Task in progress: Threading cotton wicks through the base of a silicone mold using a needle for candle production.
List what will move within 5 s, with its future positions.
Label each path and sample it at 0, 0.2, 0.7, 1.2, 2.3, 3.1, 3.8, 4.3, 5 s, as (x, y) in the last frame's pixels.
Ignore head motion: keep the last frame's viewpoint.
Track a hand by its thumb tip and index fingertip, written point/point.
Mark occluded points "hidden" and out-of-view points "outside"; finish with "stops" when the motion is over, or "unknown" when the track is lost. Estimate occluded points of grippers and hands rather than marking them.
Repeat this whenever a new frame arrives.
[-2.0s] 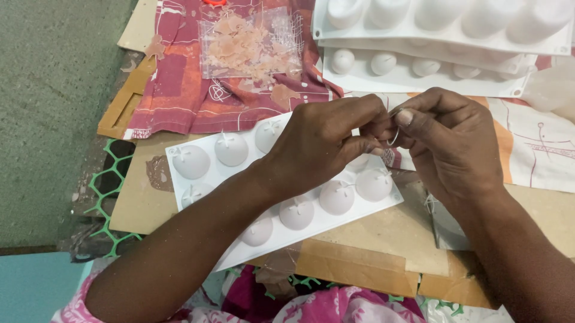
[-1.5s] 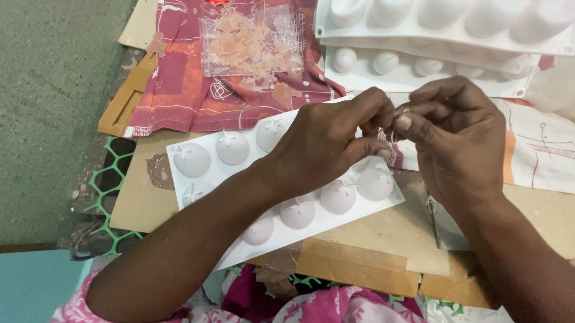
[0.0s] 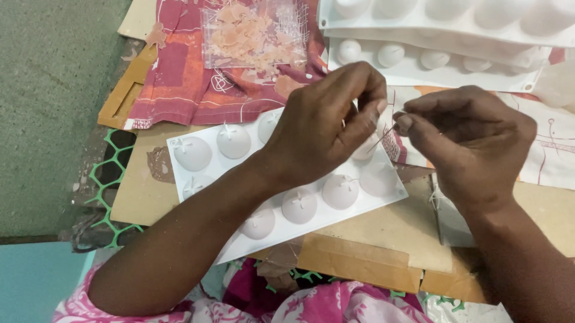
white silicone mold with fifteen domes: (283, 176) (283, 176) (287, 175) (300, 174) (294, 170) (294, 167) (296, 157) (294, 163) (294, 163)
long metal needle: (385, 135) (400, 119) (392, 121) (385, 96) (365, 76) (363, 79) (392, 81) (411, 83) (352, 83)
white cotton wick: (401, 124) (425, 112) (418, 115) (389, 106) (367, 92) (406, 108) (387, 116) (372, 123) hidden
left hand: (382, 106)/(370, 99) (367, 110)/(359, 107) (367, 138)/(359, 130) (373, 121)/(364, 112) (363, 110)/(350, 101) (358, 96)/(342, 89) (346, 78)/(332, 67) (376, 103)/(377, 94) (361, 83)/(363, 81)
right hand: (410, 115)/(416, 105) (436, 91)/(449, 88) (423, 99)/(436, 95) (432, 93)/(418, 83) (369, 128)/(352, 118) (436, 122)/(430, 122) (421, 133)/(414, 129) (435, 109)/(432, 98) (448, 115)/(451, 108)

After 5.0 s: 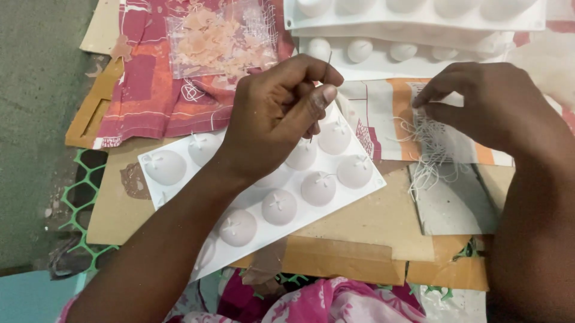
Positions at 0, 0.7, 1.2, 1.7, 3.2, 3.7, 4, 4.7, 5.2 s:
long metal needle: (323, 90) (343, 91) (351, 92) (375, 116) (365, 113) (364, 114) (364, 114) (364, 117) (402, 132)
white cotton wick: hidden hidden (452, 96) (379, 132) (367, 103) (367, 104) (368, 102) (380, 102) (478, 79)
left hand: (331, 89)/(334, 86) (349, 104)/(345, 102) (355, 113)/(348, 105) (371, 135)/(366, 123) (363, 125)/(359, 117) (364, 126)/(358, 119) (361, 126)/(357, 120) (361, 132)/(354, 123) (352, 116)/(343, 112)
right hand: (427, 110)/(430, 103) (420, 101)/(420, 92) (448, 67)/(444, 74) (385, 121)/(374, 89) (384, 96)/(377, 98) (382, 99)/(376, 99) (381, 101)/(376, 97) (378, 115)/(370, 106) (451, 89)/(458, 87)

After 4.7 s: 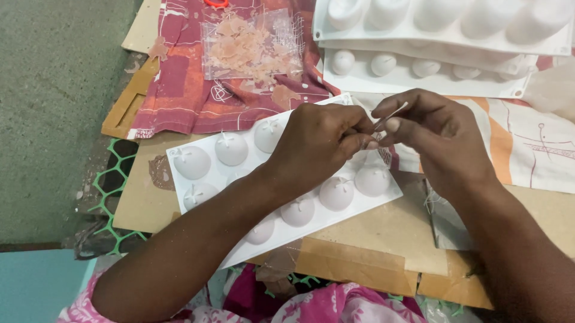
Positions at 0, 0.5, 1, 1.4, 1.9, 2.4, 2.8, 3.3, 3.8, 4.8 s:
white silicone mold with fifteen domes: (281, 182) (281, 182) (276, 183) (268, 189) (268, 184) (268, 182) (264, 187) (269, 200) (271, 209) (263, 206)
long metal needle: (377, 126) (414, 142) (357, 156) (361, 180) (350, 177) (348, 174) (336, 182) (303, 168) (301, 160) (430, 222)
white cotton wick: (394, 112) (491, 94) (411, 139) hidden hidden hidden (359, 166) hidden hidden hidden
left hand: (374, 140)/(367, 131) (366, 123)/(357, 119) (310, 158)/(302, 148) (307, 202)/(311, 195) (321, 195)/(320, 194) (322, 191)/(319, 192) (323, 196)/(318, 194) (304, 188)/(291, 184) (302, 195)/(290, 184) (315, 238)/(311, 231)
right hand: (391, 124)/(383, 115) (464, 102)/(471, 101) (399, 136)/(407, 136) (398, 149)/(409, 147) (375, 153)/(387, 149) (376, 151)/(390, 149) (352, 172)/(348, 163) (383, 252)/(381, 238) (337, 200)/(338, 167) (449, 256)/(449, 250)

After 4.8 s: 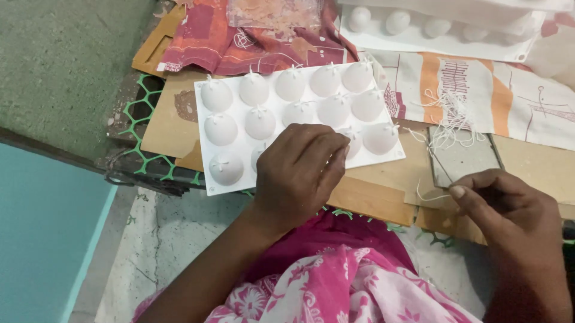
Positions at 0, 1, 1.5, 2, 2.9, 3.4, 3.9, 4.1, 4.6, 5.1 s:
white silicone mold with fifteen domes: (297, 123) (297, 123) (297, 123) (299, 121) (296, 121) (302, 124) (304, 121) (306, 121) (309, 121) (315, 118)
long metal needle: (440, 166) (398, 170) (406, 160) (386, 137) (361, 127) (325, 82) (316, 80) (320, 78) (329, 72) (328, 78)
white cotton wick: hidden (381, 150) (387, 155) (423, 115) (368, 119) (318, 96) (301, 90) (298, 93) (297, 117) (300, 29)
white cotton wick: (426, 196) (398, 205) (400, 209) (401, 209) (401, 209) hidden hidden hidden hidden hidden
left hand: (342, 151)/(341, 138) (387, 160)/(384, 158) (381, 166)/(379, 161) (347, 136)/(346, 130) (355, 139)/(345, 133) (320, 113)/(310, 106) (319, 110)/(310, 103) (322, 112)/(313, 106) (298, 106)/(299, 85) outside
right hand: (457, 194)/(457, 191) (410, 191)/(413, 180) (411, 185)/(415, 178) (400, 136)/(405, 130) (365, 134)/(370, 128) (363, 174)/(367, 166) (351, 126)/(351, 102) (349, 125)/(354, 97) (350, 135)/(353, 96) (351, 139)/(354, 95)

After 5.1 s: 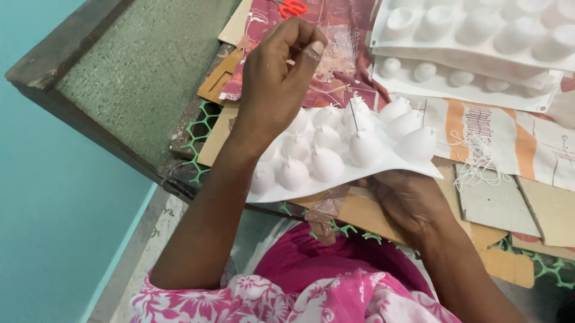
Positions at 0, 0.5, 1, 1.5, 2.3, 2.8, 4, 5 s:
white silicone mold with fifteen domes: (340, 146) (342, 146) (340, 146) (340, 150) (344, 145) (349, 148) (346, 150) (328, 150)
long metal needle: (353, 115) (355, 115) (354, 113) (362, 110) (359, 103) (377, 115) (357, 122) hidden
white cotton wick: (337, 76) (351, 78) (356, 79) (365, 76) (360, 78) (375, 93) (349, 132) (376, 142)
left hand: (318, 45)/(318, 47) (348, 76)/(338, 75) (352, 51)/(345, 56) (368, 127)/(352, 118) (358, 128)/(357, 127) (371, 139)/(365, 136) (368, 140)/(349, 131) (381, 172)/(369, 150)
right hand: (370, 165)/(374, 131) (373, 162)/(375, 133) (373, 165)/(376, 134) (373, 162)/(374, 133) (378, 158)/(380, 131) (381, 152)/(380, 128) (379, 166)/(377, 151) (501, 191)/(508, 192)

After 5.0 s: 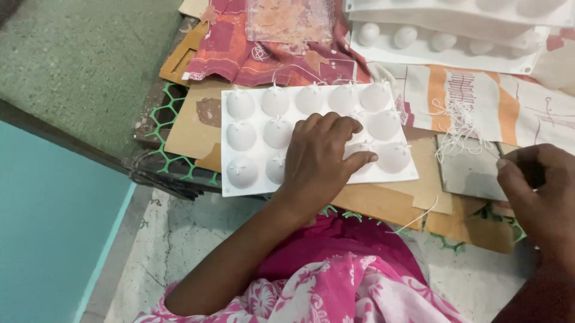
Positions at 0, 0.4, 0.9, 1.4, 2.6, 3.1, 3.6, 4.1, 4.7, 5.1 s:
white silicone mold with fifteen domes: (314, 135) (322, 125) stops
long metal needle: hidden hidden (373, 158) (383, 185) (396, 156) (403, 172) (402, 173) (403, 172) hidden hidden
white cotton wick: (363, 125) (376, 128) stops
white cotton wick: (420, 216) (420, 216) (391, 218) (425, 183) (408, 206) (433, 158) (408, 169) (413, 166) (403, 169) (405, 180)
left hand: (372, 155)/(357, 132) (417, 186)/(418, 175) (378, 164)/(382, 154) (387, 192)/(392, 178) (396, 171)/(389, 164) (398, 187)/(397, 177) (396, 190)/(394, 182) (393, 191)/(394, 180) (400, 167)/(399, 159) (402, 171)/(396, 164)
right hand: (499, 166)/(506, 167) (474, 199)/(478, 197) (401, 224)/(401, 211) (441, 197)/(444, 193) (404, 181)/(401, 177) (421, 167)/(418, 165) (419, 171)/(415, 164) (417, 173)/(413, 166) (415, 176)/(446, 157) (414, 179)/(441, 159)

